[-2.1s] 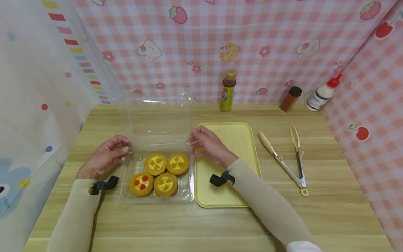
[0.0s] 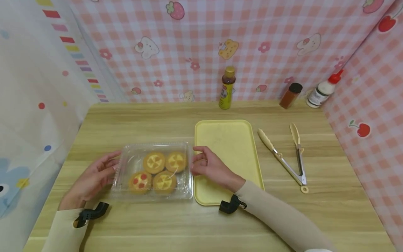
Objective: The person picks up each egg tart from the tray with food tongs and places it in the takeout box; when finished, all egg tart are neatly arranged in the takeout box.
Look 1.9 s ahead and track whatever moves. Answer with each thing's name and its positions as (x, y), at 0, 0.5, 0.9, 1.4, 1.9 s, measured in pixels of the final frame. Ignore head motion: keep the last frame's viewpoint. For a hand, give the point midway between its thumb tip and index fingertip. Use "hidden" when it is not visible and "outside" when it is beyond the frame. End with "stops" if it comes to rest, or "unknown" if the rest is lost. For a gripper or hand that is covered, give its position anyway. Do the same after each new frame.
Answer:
left hand: (123, 158) (121, 177) (120, 184) (122, 183) (123, 185)
right hand: (191, 156) (190, 172) (189, 177) (189, 178) (189, 185)

